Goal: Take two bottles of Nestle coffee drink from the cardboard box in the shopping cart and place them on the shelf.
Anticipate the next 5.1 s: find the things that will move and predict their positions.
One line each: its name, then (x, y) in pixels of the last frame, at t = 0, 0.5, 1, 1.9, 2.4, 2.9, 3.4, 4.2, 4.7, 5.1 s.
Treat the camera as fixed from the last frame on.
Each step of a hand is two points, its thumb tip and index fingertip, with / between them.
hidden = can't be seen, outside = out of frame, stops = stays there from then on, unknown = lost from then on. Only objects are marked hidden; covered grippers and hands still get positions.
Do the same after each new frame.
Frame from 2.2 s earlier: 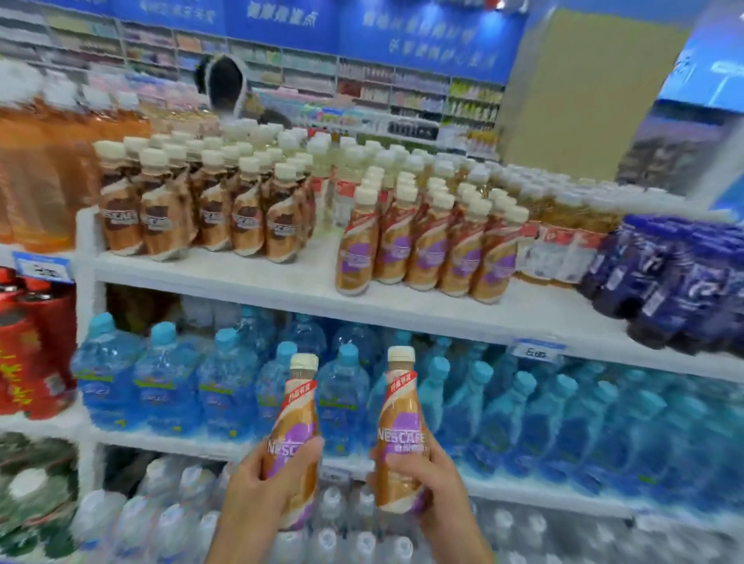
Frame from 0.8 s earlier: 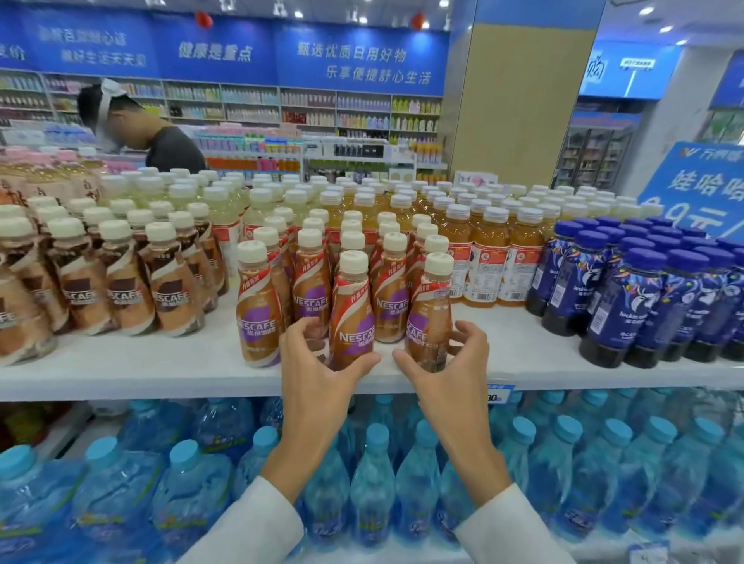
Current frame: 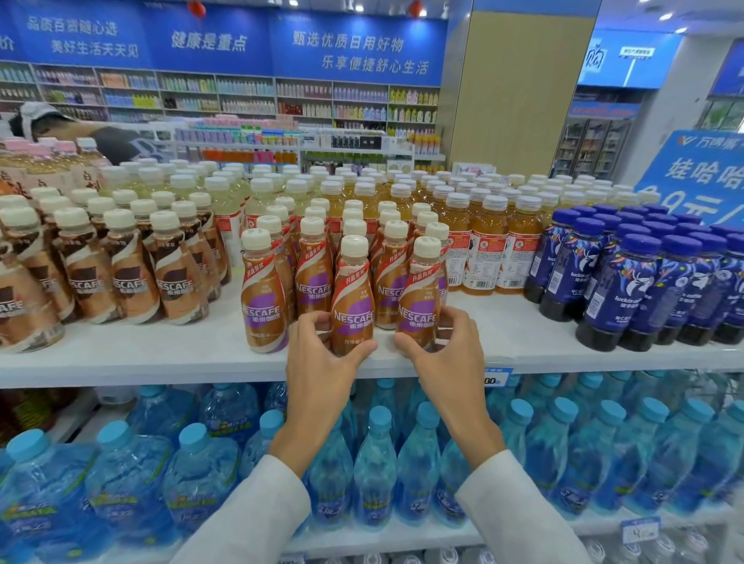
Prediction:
purple-label Nescafe bottle: (352, 298) (351, 299) (321, 301) (307, 294) (307, 293) (306, 292) (306, 292) (306, 292) hidden hidden
purple-label Nescafe bottle: (421, 297) (415, 297) (371, 299) (349, 294) (348, 294) (348, 292) (348, 293) (351, 294) hidden hidden
left hand: (379, 339)/(330, 311) (373, 341)/(331, 313) (337, 344)/(295, 318) (327, 336)/(292, 323) (327, 334)/(291, 322) (276, 326)/(243, 306) (269, 326)/(242, 303) (247, 410)/(223, 390) outside unknown
right hand: (397, 331)/(436, 304) (394, 333)/(434, 304) (359, 339)/(388, 306) (333, 332)/(369, 306) (333, 334)/(368, 308) (340, 334)/(369, 307) (338, 333)/(368, 308) (334, 387)/(359, 349) outside unknown

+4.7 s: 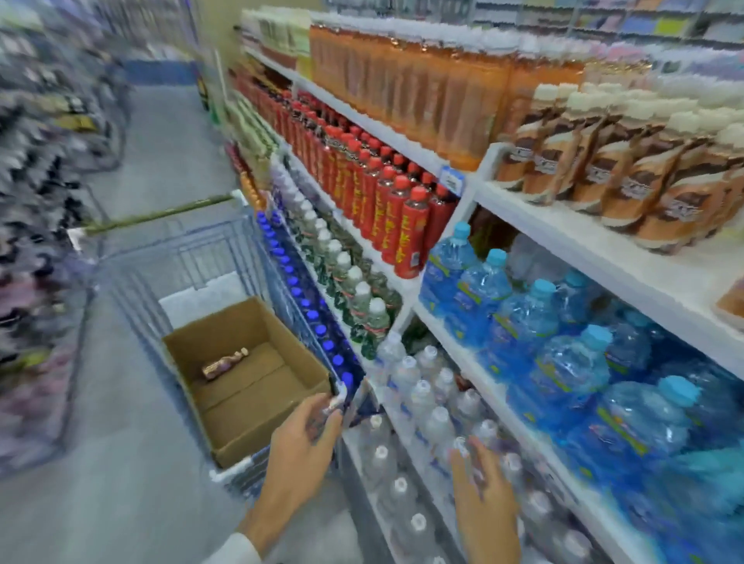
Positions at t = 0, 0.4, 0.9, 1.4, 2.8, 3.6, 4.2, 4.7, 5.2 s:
purple-label Nescafe bottle: hidden (289, 410) (289, 410) (289, 410) (138, 346) (130, 330) (197, 293) (352, 354) (597, 472)
purple-label Nescafe bottle: (223, 364) (223, 364) (223, 364) (223, 364) (223, 364) (220, 348) (252, 299) (415, 390) outside
left hand: (332, 416)/(329, 399) (215, 431)/(209, 420) (228, 392)/(224, 394) (274, 415)/(283, 408) (143, 338)/(151, 354) (144, 324)/(143, 331) (211, 293)/(215, 296) (362, 360)/(370, 360) (652, 514)/(629, 491)

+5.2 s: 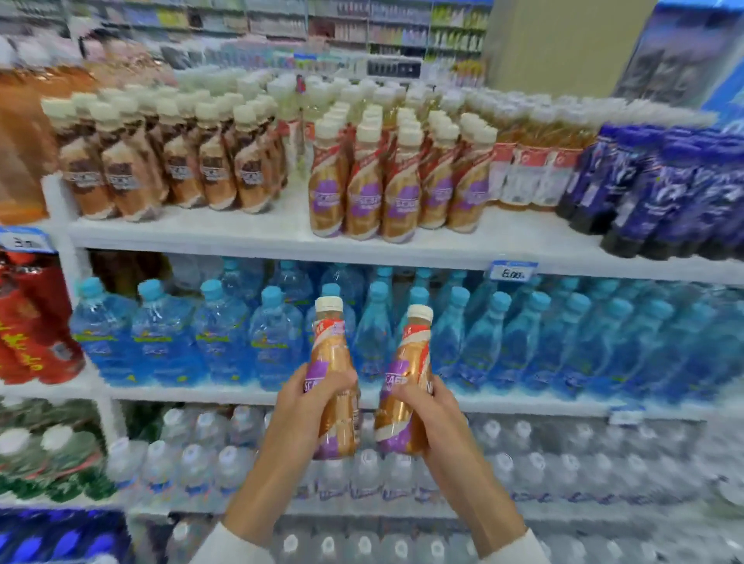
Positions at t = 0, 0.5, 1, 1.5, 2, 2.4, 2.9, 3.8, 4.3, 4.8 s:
purple-label Nescafe bottle: (332, 379) (459, 223) (468, 189) (476, 189) (477, 188) (477, 188) (476, 187) (457, 181) stops
purple-label Nescafe bottle: (406, 380) (505, 261) (521, 198) (518, 195) (519, 197) (517, 197) (515, 198) (478, 195) stops
left hand: (363, 374)/(353, 371) (485, 235)/(466, 224) (491, 202)/(454, 183) (482, 228)/(444, 200) (481, 228)/(444, 201) (480, 228)/(442, 200) (477, 228)/(440, 200) (456, 226)/(429, 211) stops
right hand: (392, 388)/(395, 376) (486, 261)/(493, 254) (501, 207)/(523, 185) (489, 218)/(529, 193) (498, 224)/(524, 199) (498, 226)/(523, 201) (497, 228)/(523, 204) (463, 230)/(487, 203) stops

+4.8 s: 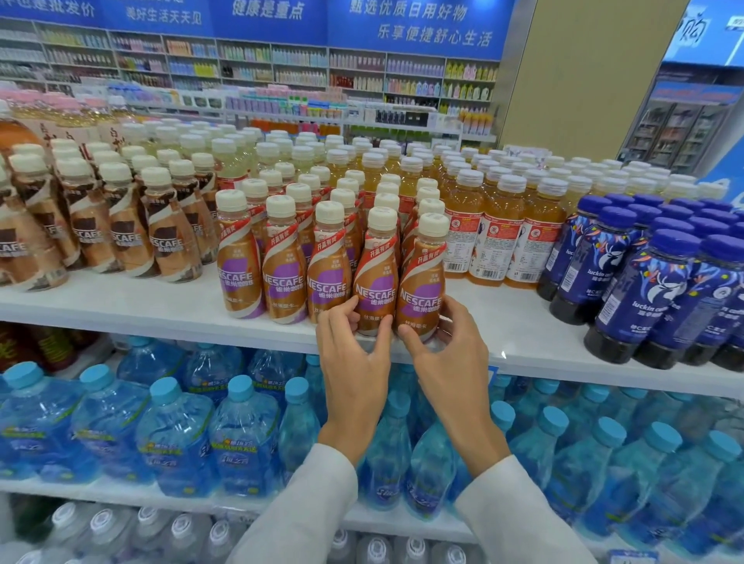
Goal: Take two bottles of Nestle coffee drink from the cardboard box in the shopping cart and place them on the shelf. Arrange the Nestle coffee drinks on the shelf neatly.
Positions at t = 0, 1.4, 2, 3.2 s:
purple-label Nescafe bottle: (375, 273) hidden (52, 243) (52, 243)
left hand: (389, 319)/(359, 300) outside (29, 253)/outside (27, 257)/outside
right hand: (398, 324)/(436, 293) (162, 352)/(189, 327) (136, 258)/(182, 237) (153, 260)/(188, 235)

